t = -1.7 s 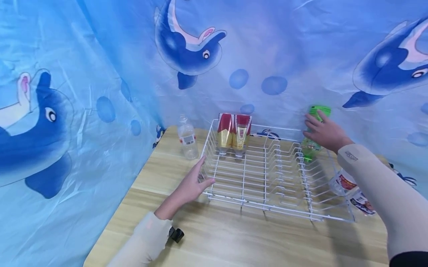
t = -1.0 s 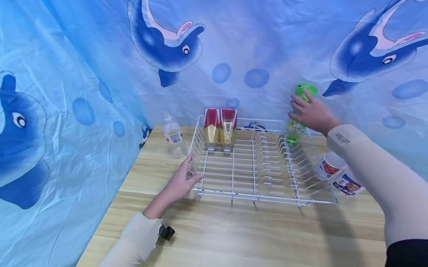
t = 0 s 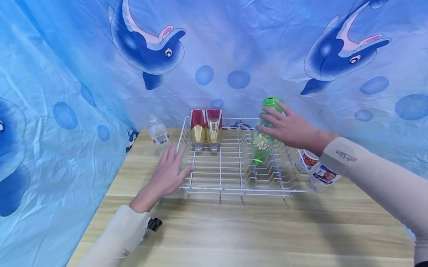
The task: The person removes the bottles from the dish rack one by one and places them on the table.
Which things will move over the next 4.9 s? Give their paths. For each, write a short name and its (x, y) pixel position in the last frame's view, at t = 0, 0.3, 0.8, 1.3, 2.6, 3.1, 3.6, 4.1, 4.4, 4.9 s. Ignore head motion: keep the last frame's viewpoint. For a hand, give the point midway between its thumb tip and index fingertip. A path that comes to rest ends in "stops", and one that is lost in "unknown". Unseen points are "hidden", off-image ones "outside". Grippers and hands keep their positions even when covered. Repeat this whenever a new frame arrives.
green plastic bottle: (265, 133) (259, 140) (255, 148) (250, 152) (239, 148) (233, 147) (220, 144) (210, 143) (204, 141) (190, 139)
left hand: (184, 155) (193, 152) (207, 150) (217, 151) (237, 155) (230, 157) (219, 153) (209, 150) (202, 150) (189, 146)
right hand: (267, 130) (261, 135) (255, 142) (249, 147) (234, 151) (259, 155) (286, 163) (290, 165) (292, 165) (293, 166)

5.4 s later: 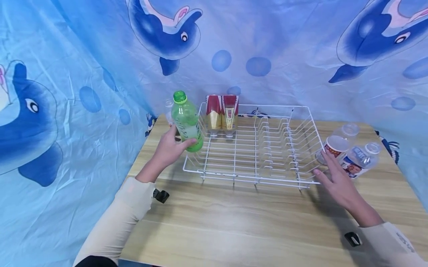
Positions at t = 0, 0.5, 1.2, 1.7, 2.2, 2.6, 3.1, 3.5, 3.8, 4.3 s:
green plastic bottle: (187, 124) (173, 123) (173, 134) (177, 142) (178, 142) (183, 144) stops
left hand: (188, 132) (171, 130) (171, 141) (173, 147) (171, 146) (160, 150) (144, 141) (151, 134) (176, 129) (210, 121)

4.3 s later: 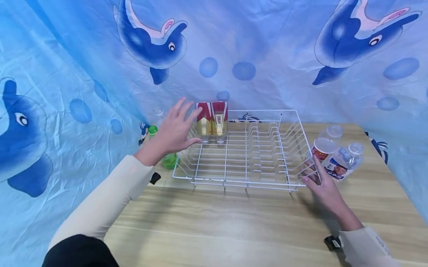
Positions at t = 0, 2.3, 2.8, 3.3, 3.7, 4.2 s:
red and gold labeled bottle: (220, 121) hidden (228, 122) (236, 117) (243, 115) (246, 117)
right hand: (308, 167) (307, 167) (307, 168) (305, 167) (299, 162) (279, 142)

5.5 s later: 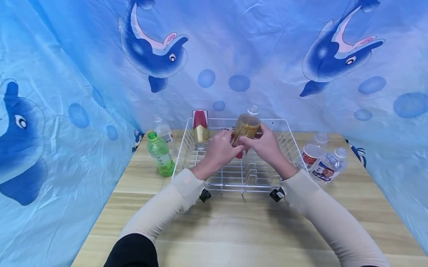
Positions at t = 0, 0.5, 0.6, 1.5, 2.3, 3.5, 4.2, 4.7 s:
red and gold labeled bottle: (245, 131) (263, 134) (269, 134) (332, 158) (361, 166) (357, 156) (349, 155) (349, 154)
left hand: (239, 142) (239, 155) (238, 159) (238, 171) (238, 171) (235, 171) stops
right hand: (242, 131) (261, 131) (267, 131) (331, 156) (361, 163) (357, 155) (349, 158) (347, 157)

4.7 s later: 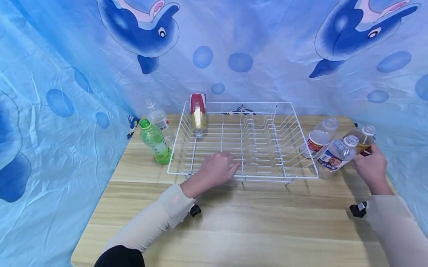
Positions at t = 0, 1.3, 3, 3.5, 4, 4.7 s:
left hand: (232, 163) (194, 116) (195, 111) unknown
right hand: (356, 148) (398, 143) (299, 162) stops

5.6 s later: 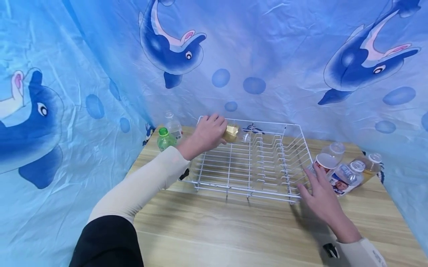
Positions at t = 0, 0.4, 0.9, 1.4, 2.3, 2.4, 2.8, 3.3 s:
red and gold labeled bottle: (226, 132) (231, 137) (239, 144) (243, 148) (251, 145) (251, 146) (262, 146) (288, 150)
left hand: (222, 135) (226, 141) (233, 148) (240, 150) (247, 147) (248, 148) (240, 147) (228, 148)
right hand: (299, 176) (289, 165) (268, 155) (247, 154) (246, 152) (248, 153) (259, 153) (284, 157)

